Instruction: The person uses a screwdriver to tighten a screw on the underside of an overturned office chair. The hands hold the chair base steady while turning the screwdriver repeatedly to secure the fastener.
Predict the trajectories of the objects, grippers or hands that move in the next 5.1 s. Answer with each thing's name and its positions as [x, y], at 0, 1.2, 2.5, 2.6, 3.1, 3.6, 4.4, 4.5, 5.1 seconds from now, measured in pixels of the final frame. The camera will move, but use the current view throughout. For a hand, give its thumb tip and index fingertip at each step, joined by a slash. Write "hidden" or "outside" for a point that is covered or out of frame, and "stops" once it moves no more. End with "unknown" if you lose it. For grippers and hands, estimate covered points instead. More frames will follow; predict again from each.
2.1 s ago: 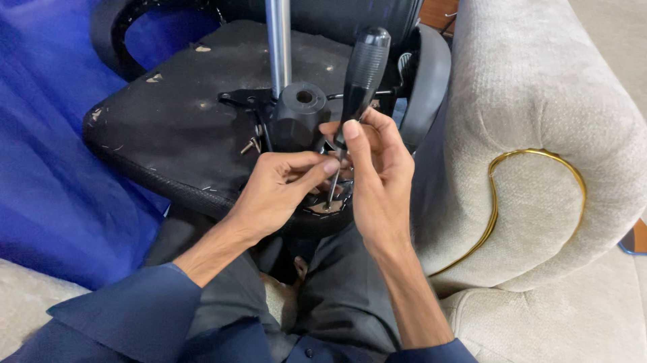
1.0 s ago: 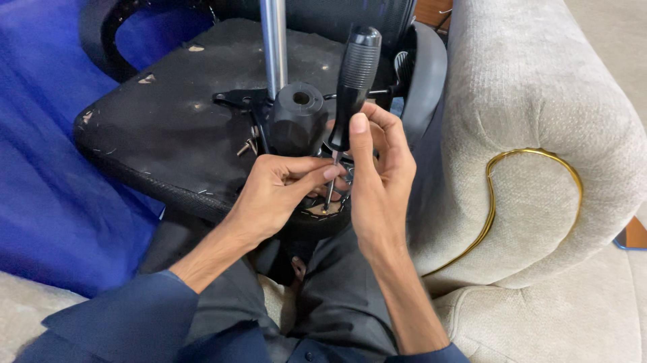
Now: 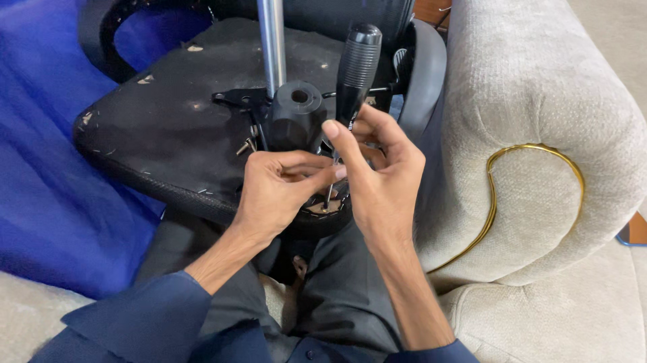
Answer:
left hand: [338, 173]/[337, 166] [333, 164]/[347, 163] [326, 167]/[346, 155] [329, 165]/[349, 157] [334, 173]/[336, 161] [329, 168]/[344, 157] [332, 168]/[346, 161] [332, 168]/[345, 164] [328, 167]/[342, 156]
right hand: [332, 129]/[347, 105] [346, 123]/[343, 108] [345, 108]/[342, 94] [353, 109]/[339, 102] [326, 112]/[333, 94] [346, 108]/[337, 97] [341, 112]/[330, 91] [339, 105]/[326, 107] [345, 113]/[336, 93]

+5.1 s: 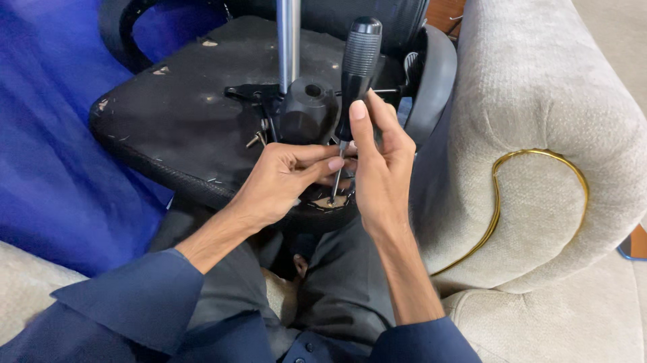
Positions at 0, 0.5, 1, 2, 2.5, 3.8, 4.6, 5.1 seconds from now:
black-handled screwdriver: [355, 89] [377, 99] [374, 95] [364, 89] [347, 87] [361, 93] stops
left hand: [338, 161]/[351, 151] [345, 170]/[346, 162] [336, 218]/[335, 189] [338, 196]/[332, 190] [338, 171]/[342, 162] [340, 165]/[348, 158] [339, 155]/[355, 150] [346, 160]/[351, 151]
right hand: [358, 108]/[350, 89] [335, 120]/[356, 92] [354, 102]/[353, 111] [369, 100]/[364, 78] [342, 113]/[356, 83] [344, 109]/[355, 91] [355, 109]/[357, 101] [340, 109]/[350, 94]

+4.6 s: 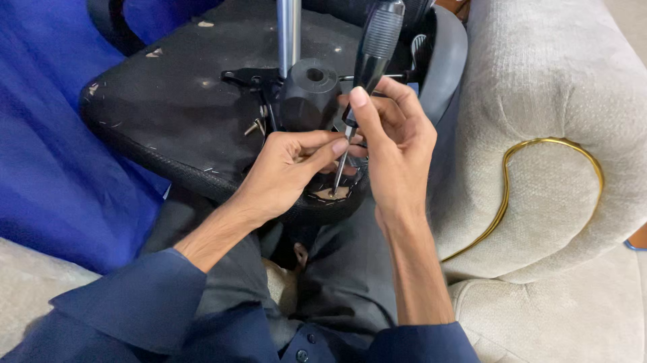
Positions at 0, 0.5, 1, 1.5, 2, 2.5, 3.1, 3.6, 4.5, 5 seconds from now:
left hand: [343, 145]/[360, 141] [350, 152]/[355, 142] [346, 150]/[360, 141] [349, 158]/[353, 143] [348, 153]/[354, 141] [348, 150]/[357, 140] [352, 142]/[370, 136] [357, 152]/[357, 143] [348, 149]/[364, 144] [356, 157]/[358, 147]
right hand: [361, 97]/[362, 88] [345, 97]/[355, 80] [378, 90]/[364, 78] [365, 93]/[367, 81] [367, 88]/[353, 93] [379, 92]/[367, 80] [371, 90]/[360, 81] [346, 98]/[354, 83] [375, 94]/[364, 88] [361, 97]/[370, 80]

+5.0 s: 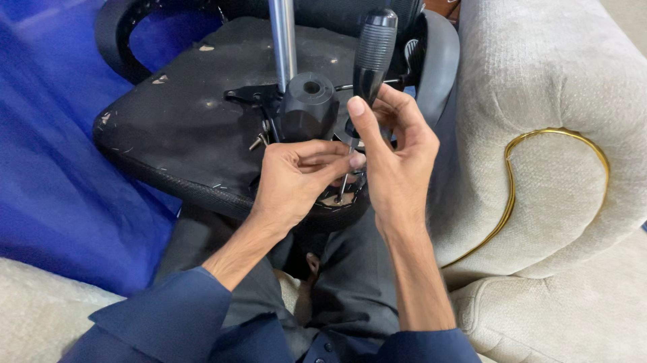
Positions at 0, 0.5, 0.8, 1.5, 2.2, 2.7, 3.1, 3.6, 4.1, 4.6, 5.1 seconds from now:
right hand: [353, 103]/[360, 85] [352, 104]/[360, 82] [371, 106]/[364, 89] [376, 101]/[356, 90] [365, 105]/[365, 87] [369, 102]/[358, 82] [370, 100]/[367, 84] [372, 102]/[362, 90] [379, 103]/[361, 95] [359, 105]/[367, 96] [373, 99]/[357, 92]

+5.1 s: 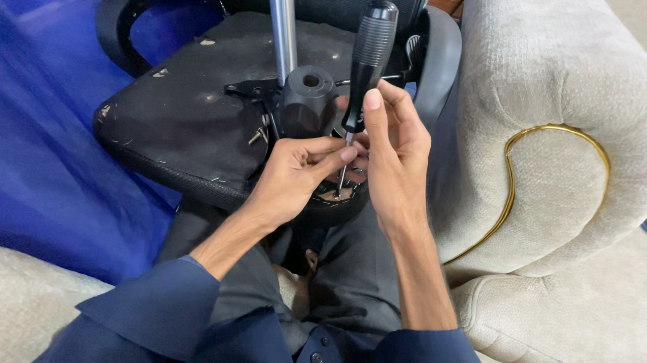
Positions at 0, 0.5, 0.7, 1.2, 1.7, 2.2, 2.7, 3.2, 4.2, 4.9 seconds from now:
left hand: [350, 152]/[365, 150] [343, 149]/[360, 143] [345, 150]/[359, 142] [344, 146]/[359, 140] [350, 158]/[353, 146] [345, 148]/[363, 146] [346, 151]/[362, 144] [343, 148]/[355, 140] [347, 154]/[354, 141] [350, 161]/[349, 145]
right hand: [373, 95]/[357, 88] [374, 99]/[359, 87] [361, 102]/[347, 101] [365, 103]/[359, 93] [358, 99]/[352, 101] [369, 94]/[352, 96] [359, 90]/[341, 87] [345, 97]/[346, 91] [341, 97]/[347, 72] [348, 101]/[352, 78]

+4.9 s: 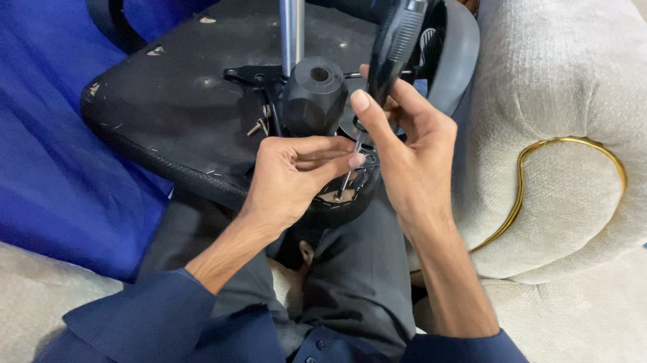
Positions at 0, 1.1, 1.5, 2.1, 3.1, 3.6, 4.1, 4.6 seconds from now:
black-handled screwdriver: [381, 77] [359, 73] [373, 79] [373, 81] [380, 80] [382, 82] [367, 79] [367, 83]
left hand: [356, 163]/[355, 145] [350, 155]/[364, 140] [358, 162]/[358, 149] [349, 160]/[360, 149] [348, 163]/[354, 151] [355, 170]/[347, 162] [350, 156]/[364, 156] [359, 164]/[351, 163]
right hand: [358, 100]/[363, 75] [357, 104]/[353, 97] [366, 99]/[358, 89] [372, 109]/[360, 88] [383, 104]/[380, 69] [363, 107]/[385, 83] [369, 112]/[358, 90] [346, 115]/[355, 94]

